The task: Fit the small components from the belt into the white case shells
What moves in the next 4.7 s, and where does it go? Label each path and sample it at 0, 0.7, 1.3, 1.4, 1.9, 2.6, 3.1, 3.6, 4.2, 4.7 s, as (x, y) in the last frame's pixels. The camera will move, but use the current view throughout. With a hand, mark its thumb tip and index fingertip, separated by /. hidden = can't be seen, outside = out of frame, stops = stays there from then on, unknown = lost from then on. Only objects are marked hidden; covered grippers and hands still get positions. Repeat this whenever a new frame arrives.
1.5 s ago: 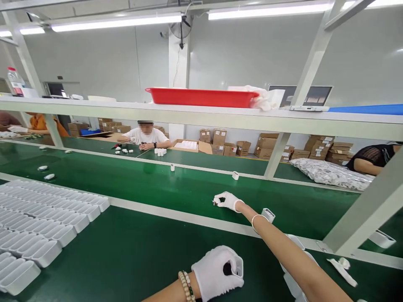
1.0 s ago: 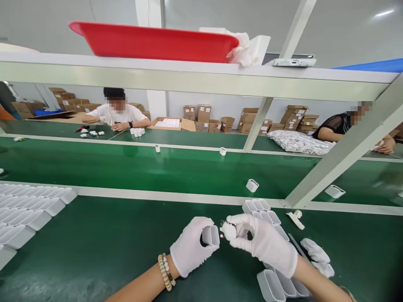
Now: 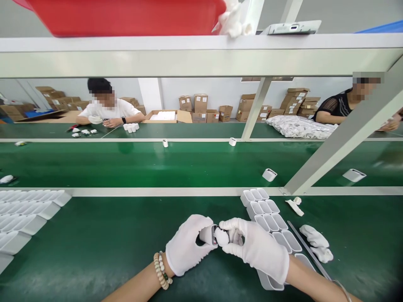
white case shell: (208, 236) (215, 247) (210, 246) (209, 247) (212, 260) (214, 268) (236, 293) (229, 293) (223, 279) (231, 293)
small white electronic component: (221, 237) (220, 248) (211, 245) (210, 246) (213, 261) (212, 270) (220, 294) (220, 294) (213, 271) (223, 286)
left hand: (212, 244)/(213, 228) (220, 255)/(218, 238) (213, 253)/(217, 227) (215, 252)/(213, 222) (226, 273)/(222, 226) (223, 253)/(230, 255) (230, 297)/(229, 242) (229, 301)/(226, 236) outside/(210, 218) outside/(218, 227)
right hand: (222, 250)/(219, 236) (222, 272)/(210, 229) (211, 278)/(202, 230) (213, 276)/(203, 239) (210, 279)/(216, 272) (212, 294)/(206, 234) outside/(198, 247) outside/(200, 270) (226, 271)/(219, 269) (225, 282)/(226, 262)

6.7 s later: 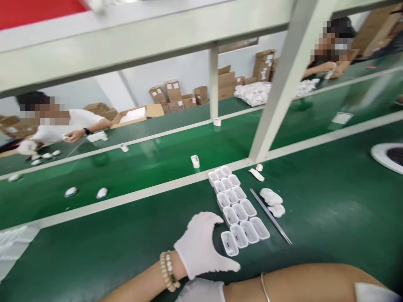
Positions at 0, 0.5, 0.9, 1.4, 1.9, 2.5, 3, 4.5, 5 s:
white case shell: (230, 243) (211, 240) (196, 238) (178, 235) (172, 238) (172, 238) (167, 238) (200, 160) (200, 160)
small white electronic component: (102, 193) (102, 193) (111, 195) (139, 203) (174, 237) (180, 236) (180, 234) hidden hidden
white case shell: hidden hidden hidden hidden (205, 180) (205, 180) (205, 180) (214, 176) (173, 210)
left hand: (237, 273)/(223, 225) (176, 217)/(187, 221) (197, 230)/(200, 221) (195, 245)/(189, 224) (192, 245)/(186, 220) (194, 242)/(189, 226) (191, 242)/(185, 226) (212, 186)/(214, 183) (182, 215)/(177, 219)

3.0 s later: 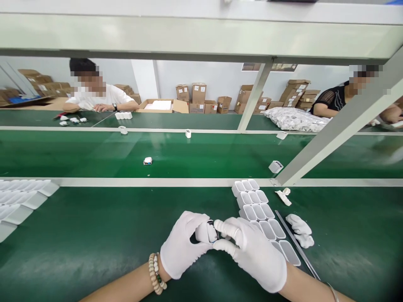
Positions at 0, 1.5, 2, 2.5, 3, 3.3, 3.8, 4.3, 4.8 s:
white case shell: (203, 232) (247, 164) stops
white case shell: (238, 186) (249, 184) (201, 208) (189, 216) (188, 218) (191, 223) (191, 222) (193, 224) (198, 228)
small white electronic component: (148, 160) (148, 160) (148, 160) (187, 162) (207, 212) (206, 223) (206, 223) (205, 224) (202, 229)
left hand: (213, 243)/(210, 225) (235, 194)/(237, 191) (203, 213)/(197, 216) (197, 223)/(196, 215) (196, 225)/(198, 208) (199, 231)/(201, 213) (199, 230)/(201, 215) (198, 232)/(202, 218) (203, 238)/(203, 221)

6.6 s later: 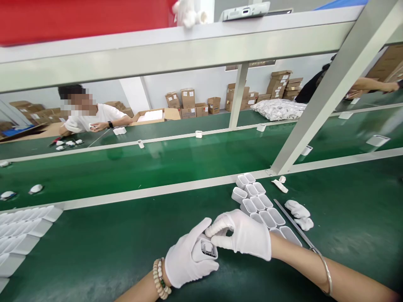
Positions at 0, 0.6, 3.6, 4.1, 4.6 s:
white case shell: (207, 249) (209, 255) (231, 170) stops
white case shell: (239, 195) (239, 195) (208, 213) hidden hidden
small white electronic component: (36, 189) (36, 189) (36, 189) (36, 189) (72, 198)
left hand: (216, 269)/(206, 221) (219, 276)/(206, 219) (211, 224)/(210, 216) unknown
right hand: (209, 242)/(206, 248) (207, 250)/(204, 245) unknown

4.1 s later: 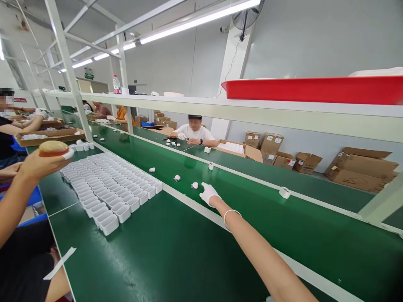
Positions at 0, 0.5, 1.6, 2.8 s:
small white electronic component: (195, 185) (213, 196) outside outside
right hand: (198, 194)/(200, 189) (206, 195)/(208, 195) outside outside

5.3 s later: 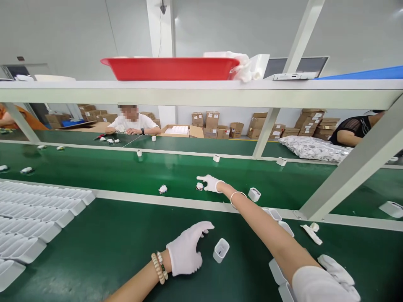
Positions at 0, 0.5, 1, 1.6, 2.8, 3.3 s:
white case shell: (221, 250) (221, 254) (213, 246) (215, 249) (213, 247) (210, 245)
small white electronic component: (200, 186) (207, 188) (229, 244) (228, 252) (220, 247) (211, 247)
left hand: (202, 259)/(214, 230) (227, 284)/(228, 253) (218, 261)/(217, 230) (219, 261)/(219, 238) (218, 259)/(218, 240) (218, 256)/(215, 240)
right hand: (200, 188)/(199, 184) (204, 189)/(204, 188) (228, 257)/(239, 248) (228, 268)/(233, 266) (218, 262)/(218, 230) (210, 287)/(207, 235)

